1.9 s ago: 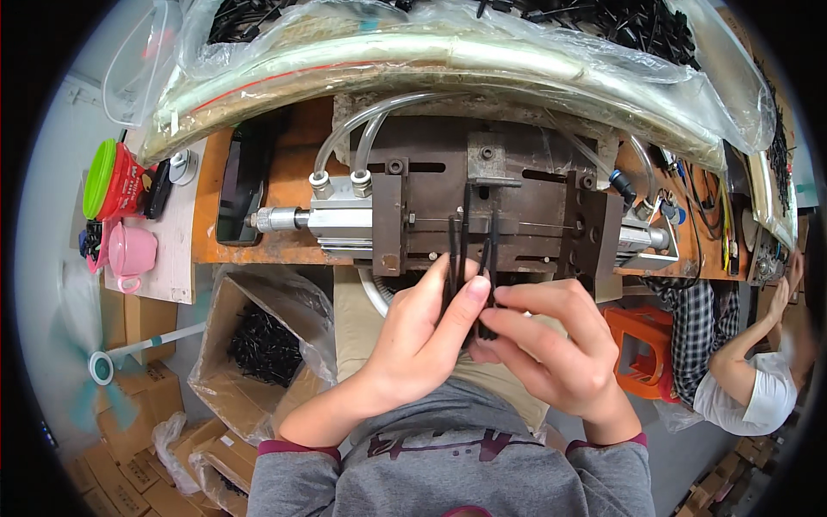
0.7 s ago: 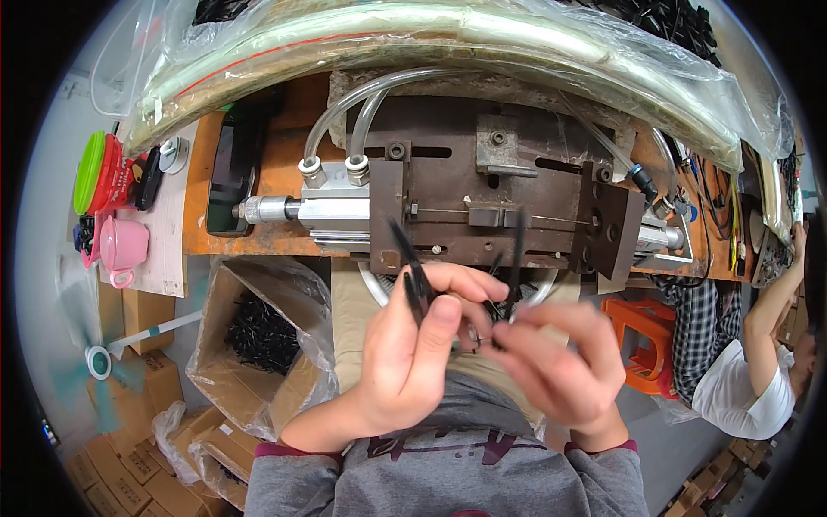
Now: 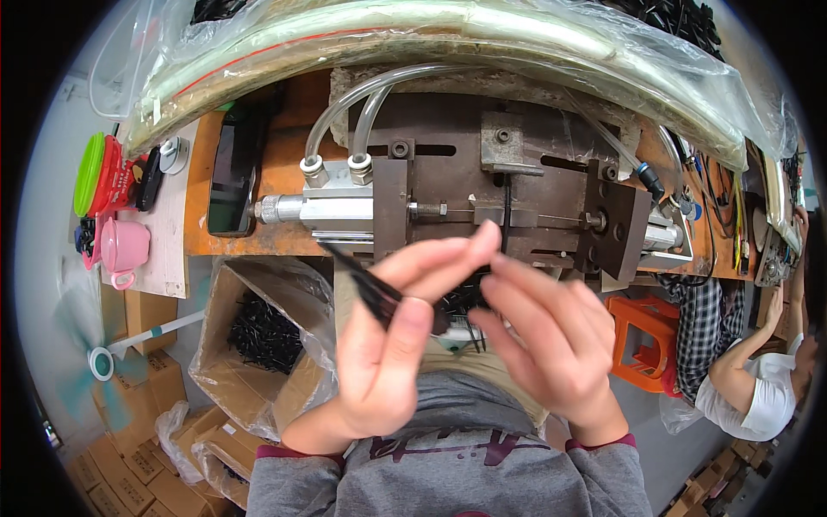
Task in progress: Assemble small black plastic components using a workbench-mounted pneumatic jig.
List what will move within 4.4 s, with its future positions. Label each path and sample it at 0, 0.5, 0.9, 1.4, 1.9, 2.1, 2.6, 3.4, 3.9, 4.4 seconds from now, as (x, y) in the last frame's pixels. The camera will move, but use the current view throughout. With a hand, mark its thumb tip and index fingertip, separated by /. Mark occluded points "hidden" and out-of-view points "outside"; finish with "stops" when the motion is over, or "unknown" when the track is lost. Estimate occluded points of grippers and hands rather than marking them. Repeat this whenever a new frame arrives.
black plastic wand: hidden (504, 298) (506, 223) hidden hidden hidden hidden hidden hidden hidden
black plastic wand: hidden hidden (422, 321) (494, 275) (505, 215) (506, 216) hidden hidden hidden hidden
bunch of black plastic wands: (375, 287) (386, 309) (396, 283) (445, 275) (496, 262) (474, 260) (505, 211) hidden hidden hidden
left hand: (421, 304)/(455, 241) (427, 315)/(455, 268) (340, 327)/(456, 282) (485, 334)/(476, 234) (444, 332)/(463, 251) (454, 338)/(466, 290) (489, 295)/(500, 268) (332, 391)/(322, 380) (339, 388)/(333, 381) (336, 383)/(332, 375)
right hand: (502, 323)/(496, 290) (505, 310)/(513, 289) (500, 294)/(508, 272) (503, 353)/(497, 325) (512, 295)/(509, 271) (512, 294)/(506, 270) (509, 368)/(515, 348) (469, 339)/(468, 316) (458, 349)/(453, 329) (461, 357)/(461, 344)

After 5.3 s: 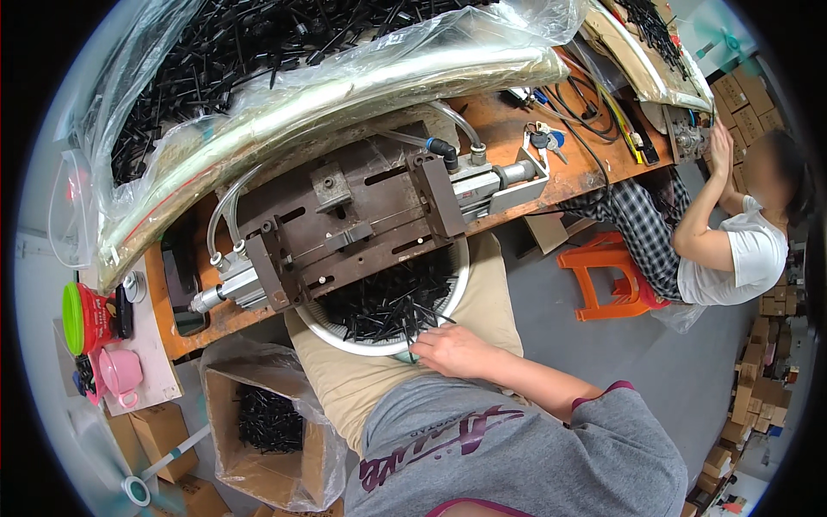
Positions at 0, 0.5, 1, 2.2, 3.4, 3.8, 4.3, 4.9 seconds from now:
left hand: (337, 424)/(332, 419) (338, 421)/(334, 416) (338, 421)/(334, 416) (339, 424)/(336, 418) (343, 439)/(341, 433) (328, 456)/(328, 449) (326, 431)/(311, 414) (350, 389)/(350, 368)
right hand: (423, 362)/(422, 353) (426, 366)/(422, 358) (422, 367)/(418, 358) (420, 369)/(417, 361) (423, 366)/(418, 359) (577, 174)/(577, 169) (580, 102)/(586, 96) (588, 175)/(570, 178)

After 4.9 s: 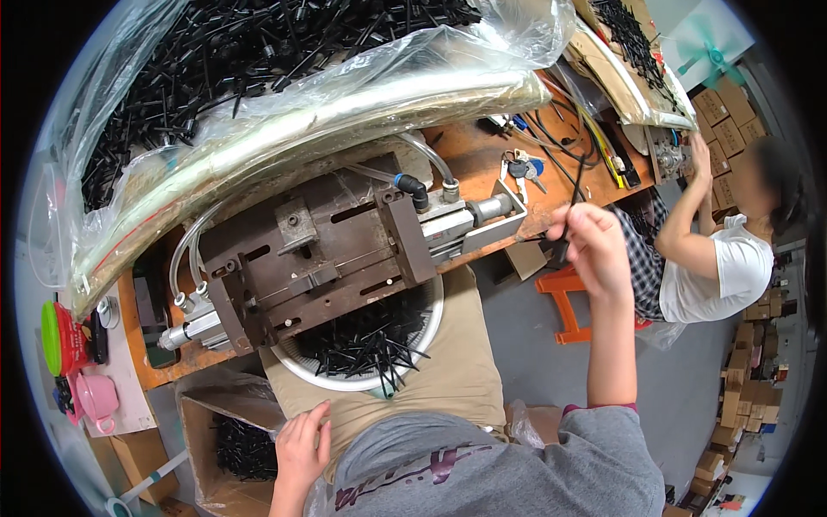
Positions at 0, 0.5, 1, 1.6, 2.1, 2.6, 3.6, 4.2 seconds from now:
black plastic wand: (571, 209) (547, 241) (564, 121) (601, 55) hidden hidden hidden hidden
black plastic wand: hidden hidden hidden hidden hidden (289, 68) (328, 277) hidden
black plastic wand: hidden hidden hidden hidden hidden hidden (207, 106) (220, 201)
left hand: (325, 425)/(324, 404) (336, 429)/(337, 410) (331, 433)/(328, 414) (327, 430)/(324, 409) (331, 418)/(333, 401) (337, 418)/(339, 397) (208, 117)/(208, 99) (247, 268)/(222, 223)
right hand: (570, 208)/(550, 211) (551, 241)/(526, 244) (553, 115)/(561, 120) (594, 58)/(588, 56) (383, 4)/outside (312, 74)/(294, 73) (360, 335)/(348, 320) (357, 332)/(344, 318)

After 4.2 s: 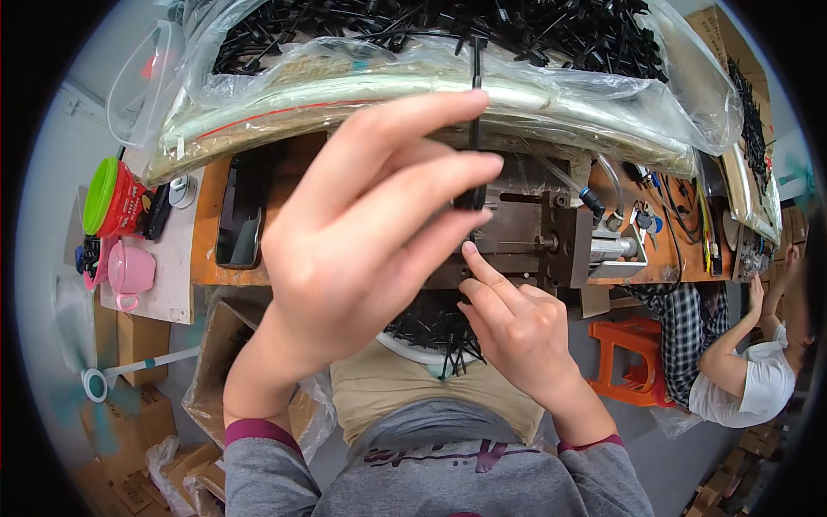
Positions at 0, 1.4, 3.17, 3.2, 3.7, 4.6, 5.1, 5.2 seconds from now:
black plastic wand: (474, 129) (475, 236) hidden hidden hidden hidden hidden hidden
black plastic wand: hidden (571, 15) (475, 249) (475, 248) (472, 240) hidden hidden hidden
black plastic wand: hidden hidden hidden hidden (519, 70) (474, 243) stops
black plastic wand: hidden hidden hidden hidden hidden (526, 47) (576, 158) (562, 205)
left hand: (457, 207)/(485, 153) (480, 309)/(482, 281) (491, 114)/(497, 72) (495, 91)/(502, 49) (521, 86)/(509, 66) (470, 317)/(472, 293) (471, 317)/(473, 290) (477, 325)/(479, 283)
right hand: (475, 308)/(474, 291) (570, 21)/(574, 0) (483, 316)/(488, 300) (479, 314)/(483, 298) (470, 310)/(478, 293) (532, 54)/(535, 36) (527, 205)/(553, 151) (516, 257)/(540, 217)

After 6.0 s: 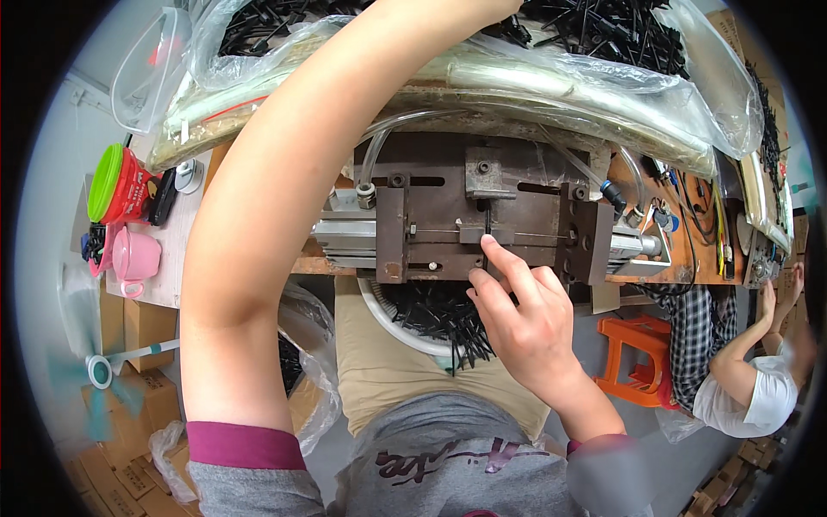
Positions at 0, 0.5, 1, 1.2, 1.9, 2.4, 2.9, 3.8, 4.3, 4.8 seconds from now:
black plastic wand: hidden (475, 118) (484, 238) (487, 232) (491, 244) hidden hidden hidden hidden hidden
bunch of black plastic wands: hidden hidden hidden (528, 35) (644, 63) (471, 260) (487, 276) (433, 311) (506, 335) (386, 284)
black plastic wand: hidden hidden hidden hidden hidden (509, 265) (519, 282) (487, 236) hidden hidden
left hand: outside (461, 202)/(495, 160) (477, 315)/(486, 288) (482, 306)/(487, 281) (497, 333)/(496, 294) (473, 242)/(531, 244) (497, 291)/(517, 293) (432, 324)/(436, 278) (461, 316)/(477, 281) (408, 295)/(437, 303)
right hand: (484, 300)/(482, 277) (542, 154)/(554, 129) (470, 32)/(486, 15) (515, 44)/(520, 30) (627, 66)/(614, 42) (501, 331)/(490, 298) (504, 348)/(526, 311) (485, 297)/(488, 282) (519, 395)/(509, 316) (486, 308)/(488, 289)

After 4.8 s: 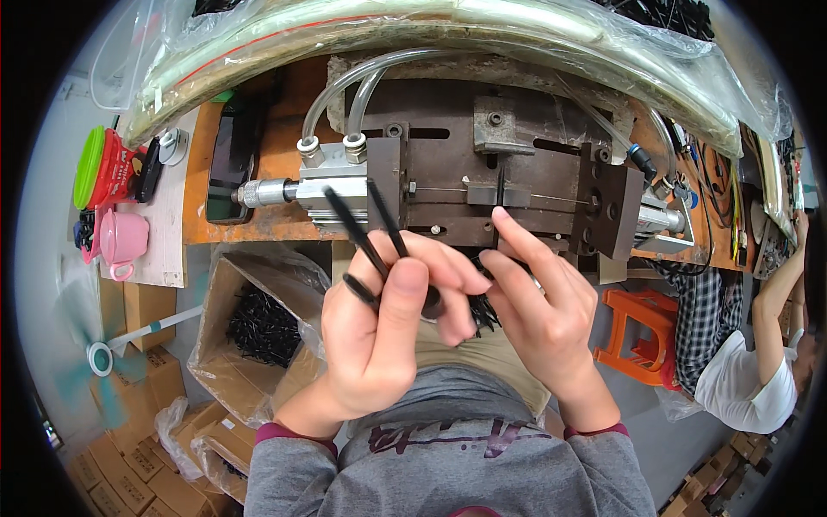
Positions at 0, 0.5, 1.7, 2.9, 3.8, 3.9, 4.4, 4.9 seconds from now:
bunch of black plastic wands: (381, 252) (389, 248) (441, 268) hidden hidden hidden hidden hidden
black plastic wand: hidden hidden hidden (475, 194) (501, 187) (499, 188) hidden hidden
bunch of black plastic wands: hidden hidden hidden hidden outside outside (641, 105) (638, 251)
black plastic wand: hidden hidden hidden hidden hidden hidden (546, 147) (500, 211)
left hand: (407, 266)/(443, 274) (425, 267)/(463, 254) (348, 238)/(492, 226) (471, 291)/(483, 254) (488, 269)/(493, 249) (488, 272)/(493, 252) (491, 271)/(470, 144) (491, 298)/(495, 266)
right hand: (496, 278)/(499, 257) (495, 310)/(489, 277) (467, 365)/(458, 340) outside outside outside (624, 117)/(596, 95) (628, 220)/(594, 209)

